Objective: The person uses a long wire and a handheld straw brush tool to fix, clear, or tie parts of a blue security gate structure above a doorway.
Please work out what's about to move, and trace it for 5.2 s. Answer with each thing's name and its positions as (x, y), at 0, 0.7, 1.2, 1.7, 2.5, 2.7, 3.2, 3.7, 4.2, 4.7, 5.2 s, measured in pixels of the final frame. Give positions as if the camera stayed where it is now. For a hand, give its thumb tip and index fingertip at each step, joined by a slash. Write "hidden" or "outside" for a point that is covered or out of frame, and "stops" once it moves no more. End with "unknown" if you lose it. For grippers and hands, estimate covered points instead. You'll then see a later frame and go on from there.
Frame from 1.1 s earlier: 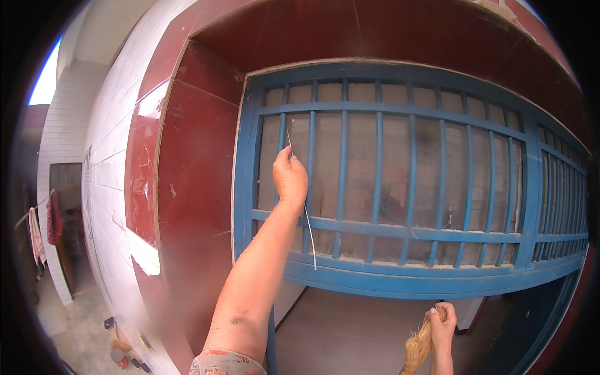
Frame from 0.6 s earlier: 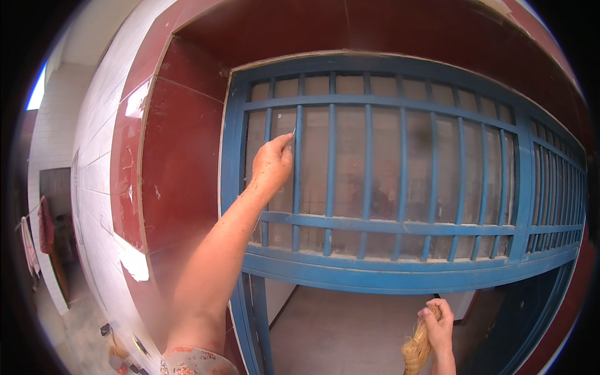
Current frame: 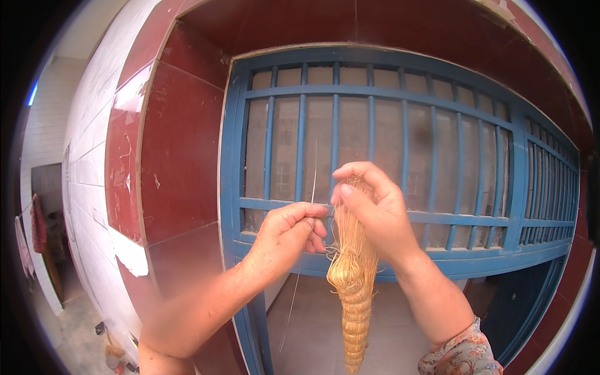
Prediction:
long thin metal wire: (305, 246) (267, 302) (272, 315) (275, 350) (441, 52) (349, 16) (292, 31) (294, 36) (300, 30) (300, 29) (288, 33)
straw hand brush: (353, 272) (322, 257) (302, 262) (304, 267) (261, 247) (268, 229) (265, 227) (263, 231) stops
left hand: (314, 220)/(330, 216) (341, 263)/(338, 244) (299, 237)/(322, 226) (299, 248)/(329, 239) (258, 236)/(268, 218) (275, 223)/(277, 208) (272, 234)/(268, 219) (269, 241)/(264, 231) stops
right hand: (346, 191)/(341, 177) (328, 172)/(328, 161) (341, 204)/(337, 175) (332, 224)/(331, 208) (386, 81)/(382, 89) (315, 45)/(314, 55) (283, 60)/(288, 67) (285, 59)/(292, 68) (289, 61)/(295, 67) (287, 57)/(290, 61) (290, 65)/(297, 69)

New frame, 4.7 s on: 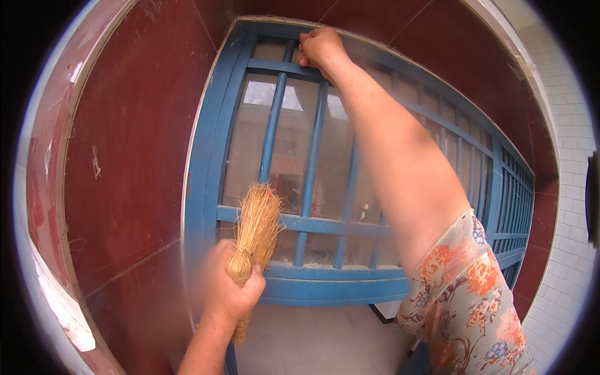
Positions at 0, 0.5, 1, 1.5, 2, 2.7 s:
long thin metal wire: (327, 12) (310, 12) (317, 22) (325, 19) (327, 13) (331, 6)
right hand: (299, 37)/(299, 43) (297, 47)/(301, 54) (311, 38)/(310, 46) (299, 40)/(301, 47) (287, 40)/(292, 49) (302, 39)/(303, 50)

